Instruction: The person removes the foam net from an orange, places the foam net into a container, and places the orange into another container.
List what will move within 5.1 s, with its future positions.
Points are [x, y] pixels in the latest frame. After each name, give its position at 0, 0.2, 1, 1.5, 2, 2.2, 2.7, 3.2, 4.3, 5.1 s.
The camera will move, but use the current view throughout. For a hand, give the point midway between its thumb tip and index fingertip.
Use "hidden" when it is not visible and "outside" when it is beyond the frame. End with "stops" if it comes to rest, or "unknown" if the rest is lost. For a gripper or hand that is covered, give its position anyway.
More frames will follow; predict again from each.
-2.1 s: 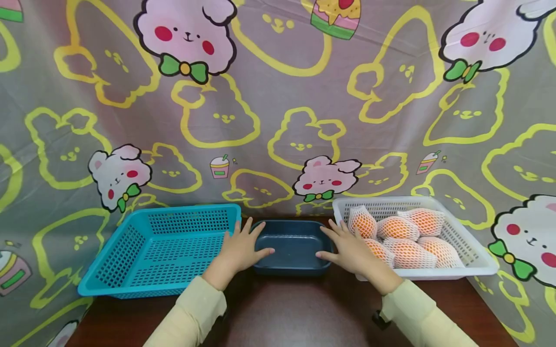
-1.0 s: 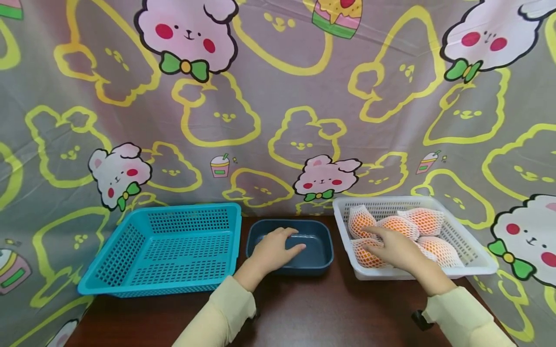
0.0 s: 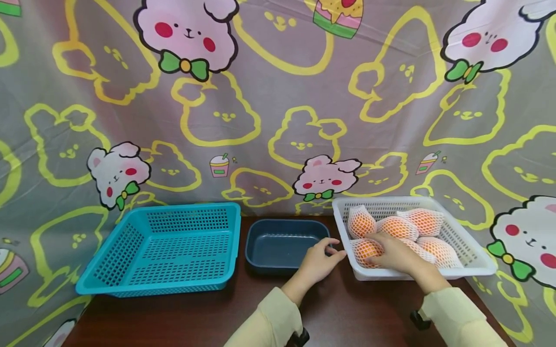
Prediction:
orange: [368, 254] [367, 252] [366, 252] [364, 252] [365, 249] [366, 250] [367, 250] [372, 246] [364, 244] [335, 260]
white foam net: [367, 254] [366, 252] [366, 252] [364, 252] [364, 250] [366, 250] [366, 250] [371, 246] [361, 244] [331, 261]
left hand: [343, 249] [348, 253] [350, 249] [350, 249] [349, 249] [349, 249] [350, 251] [350, 253] [325, 258] [301, 281]
right hand: [365, 250] [364, 252] [360, 252] [360, 251] [361, 249] [362, 249] [361, 249] [365, 243] [354, 240] [326, 257]

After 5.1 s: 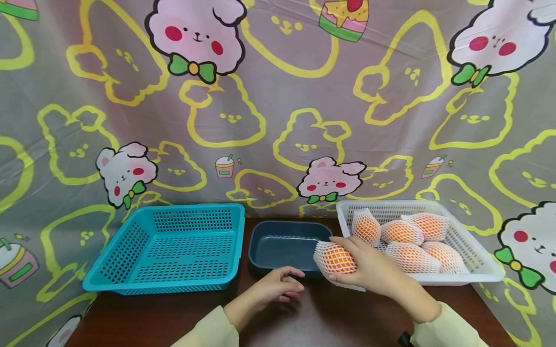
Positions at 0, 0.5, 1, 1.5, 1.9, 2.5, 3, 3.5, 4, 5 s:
orange: [338, 261] [323, 281] [312, 293] [309, 299] [308, 300] [310, 307] [311, 310] stops
white foam net: [334, 261] [320, 281] [309, 293] [306, 298] [306, 301] [309, 306] stops
left hand: [303, 283] [295, 293] [296, 293] [295, 294] [294, 290] [299, 295] stops
right hand: [329, 259] [313, 280] [303, 293] [300, 297] [302, 293] [301, 289] [304, 292] stops

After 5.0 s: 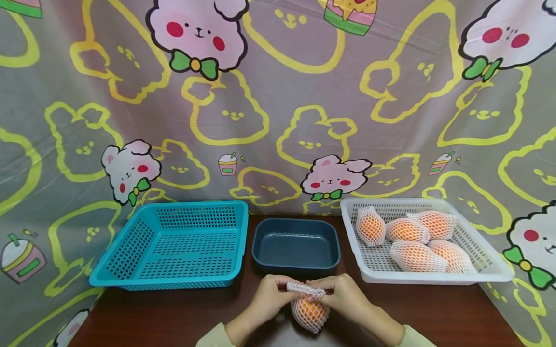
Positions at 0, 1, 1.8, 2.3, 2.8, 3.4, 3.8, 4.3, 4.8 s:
orange: [310, 309] [310, 309] [308, 305] [306, 306] [305, 306] [301, 306] [301, 304] stops
white foam net: [309, 305] [308, 302] [307, 297] [305, 296] [304, 292] [300, 289] [301, 283] [301, 278] [300, 251]
right hand: [306, 294] [307, 296] [309, 303] [308, 298] [307, 302] [303, 297] [303, 296] [305, 289] [306, 261]

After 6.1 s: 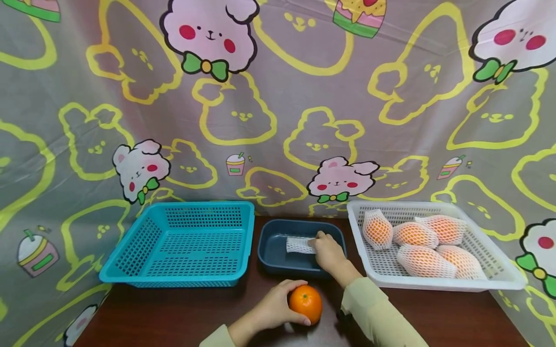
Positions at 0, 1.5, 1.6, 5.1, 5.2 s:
orange: [305, 304] [297, 296] [294, 291] hidden hidden
left hand: [310, 303] [301, 291] [296, 285] unknown
right hand: [313, 249] [306, 249] [301, 246] [245, 249] [245, 249]

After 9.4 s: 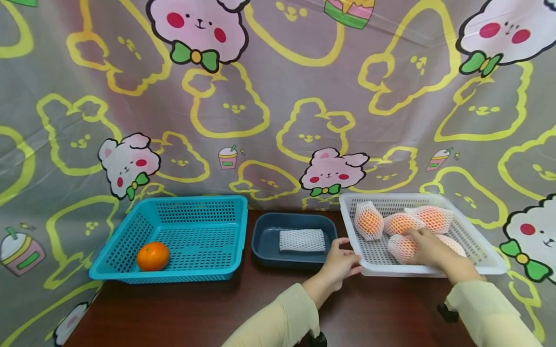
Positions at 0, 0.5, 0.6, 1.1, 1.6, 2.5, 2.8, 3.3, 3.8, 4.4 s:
orange wrapped in foam net: [406, 249] [405, 249] [404, 249] [404, 247] [402, 243] [382, 237] [373, 239] [357, 256] [340, 275] [325, 284]
left hand: [356, 248] [356, 248] [357, 248] [356, 247] [356, 247] [352, 249] [346, 251] [332, 264] [316, 278] [310, 283]
right hand: [405, 250] [404, 248] [403, 248] [403, 248] [400, 245] [375, 237] [363, 240] [345, 255] [329, 274] [318, 282]

